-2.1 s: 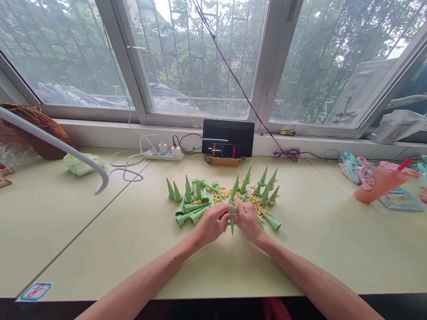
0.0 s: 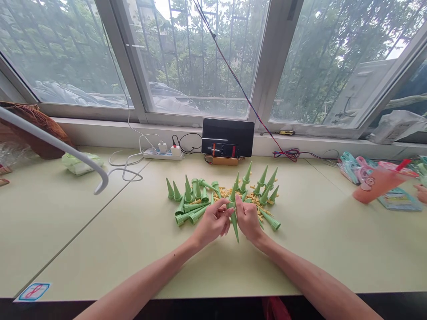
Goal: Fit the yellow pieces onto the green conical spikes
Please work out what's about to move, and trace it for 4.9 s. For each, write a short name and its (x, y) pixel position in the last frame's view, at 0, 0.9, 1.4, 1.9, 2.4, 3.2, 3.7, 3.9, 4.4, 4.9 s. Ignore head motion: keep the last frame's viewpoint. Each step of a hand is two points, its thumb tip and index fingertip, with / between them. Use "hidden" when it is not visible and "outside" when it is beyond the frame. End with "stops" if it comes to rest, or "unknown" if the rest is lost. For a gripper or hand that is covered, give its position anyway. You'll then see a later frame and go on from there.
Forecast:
green conical spike: (234, 221) (228, 218) (226, 217) (226, 216) (225, 217) (225, 214) (223, 217) stops
left hand: (234, 209)/(232, 208) (233, 203)/(235, 199) (232, 203)/(234, 198) (230, 203)/(232, 197) (229, 205)/(231, 198) (229, 199)/(232, 194) (230, 200)/(233, 194) stops
right hand: (236, 196)/(244, 217) (236, 196)/(239, 221) (230, 201)/(236, 221) (232, 200)/(235, 218) (231, 201)/(234, 218) (234, 199)/(233, 213) (225, 209)/(225, 206) stops

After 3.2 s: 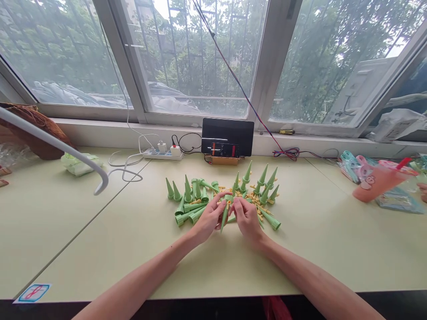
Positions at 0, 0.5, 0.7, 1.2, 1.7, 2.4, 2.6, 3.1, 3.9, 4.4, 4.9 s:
left hand: (229, 199)/(232, 193) (230, 200)/(233, 194) (229, 200)/(233, 194) (228, 199)/(234, 195) (228, 199)/(232, 197) (228, 198)/(232, 195) (228, 199)/(230, 195) (230, 210)/(233, 206) (224, 203)/(227, 201) (219, 200)/(223, 200) (226, 202)/(230, 205)
right hand: (234, 199)/(233, 213) (225, 209)/(225, 205) (225, 209)/(226, 206) (227, 209)/(224, 206) (226, 208)/(224, 206) (237, 200)/(232, 200) (243, 195)/(240, 203) (242, 195)/(247, 213) (237, 199)/(249, 213) (236, 203)/(247, 215) (228, 208)/(238, 219)

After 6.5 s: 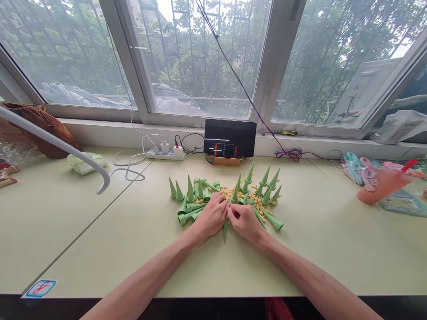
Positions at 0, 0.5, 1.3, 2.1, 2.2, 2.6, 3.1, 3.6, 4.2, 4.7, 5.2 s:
small yellow plastic piece: hidden hidden hidden (237, 195) (236, 196) (236, 199) (231, 199) (230, 200) (229, 200) (236, 195) (235, 198)
left hand: (229, 205)/(231, 213) (229, 204)/(231, 212) (228, 203)/(230, 212) (234, 210)/(243, 200) (234, 210)/(244, 201) (235, 211)/(243, 202) (227, 202)/(232, 196) (226, 203)/(231, 201) (225, 203)/(229, 203) (224, 203)/(227, 203) (227, 207)/(229, 206)
right hand: (230, 209)/(238, 219) (229, 209)/(239, 219) (229, 203)/(236, 218) (240, 194)/(237, 196) (239, 195)/(237, 196) (238, 196)/(237, 198) (233, 199)/(232, 202) (233, 200)/(232, 202) (231, 202)/(231, 205) (239, 195)/(238, 198) (238, 195)/(237, 200)

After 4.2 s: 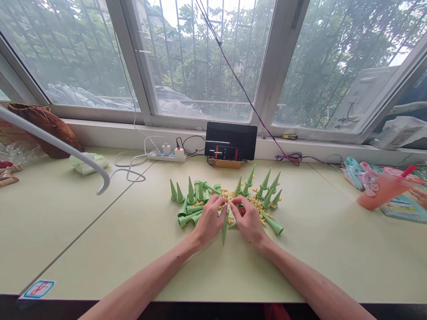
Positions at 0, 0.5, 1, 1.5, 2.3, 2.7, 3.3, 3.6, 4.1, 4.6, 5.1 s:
green conical spike: (225, 227) (224, 227) (224, 227) (225, 227) (225, 228) (225, 211) stops
left hand: (225, 205)/(230, 205) (224, 205)/(228, 205) (227, 209)/(229, 209) (230, 210)/(230, 214) (226, 208)/(225, 215) (232, 215)/(233, 212) (228, 216)/(232, 213) (228, 217)/(233, 212) (227, 219)/(233, 211) (226, 217)/(234, 210) (225, 218)/(235, 207)
right hand: (231, 205)/(232, 208) (239, 197)/(238, 201) (239, 198)/(238, 203) (237, 199)/(236, 203) stops

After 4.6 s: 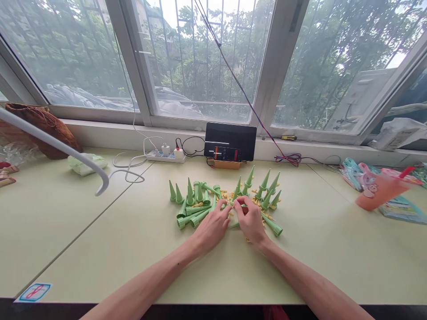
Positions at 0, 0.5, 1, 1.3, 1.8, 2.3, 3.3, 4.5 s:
left hand: (226, 218)/(233, 211) (225, 219)/(234, 208) (223, 214)/(231, 202) (221, 212)/(229, 201) (222, 211)/(229, 203) (223, 212)/(230, 205) (227, 213)/(232, 209) (228, 212)/(232, 212)

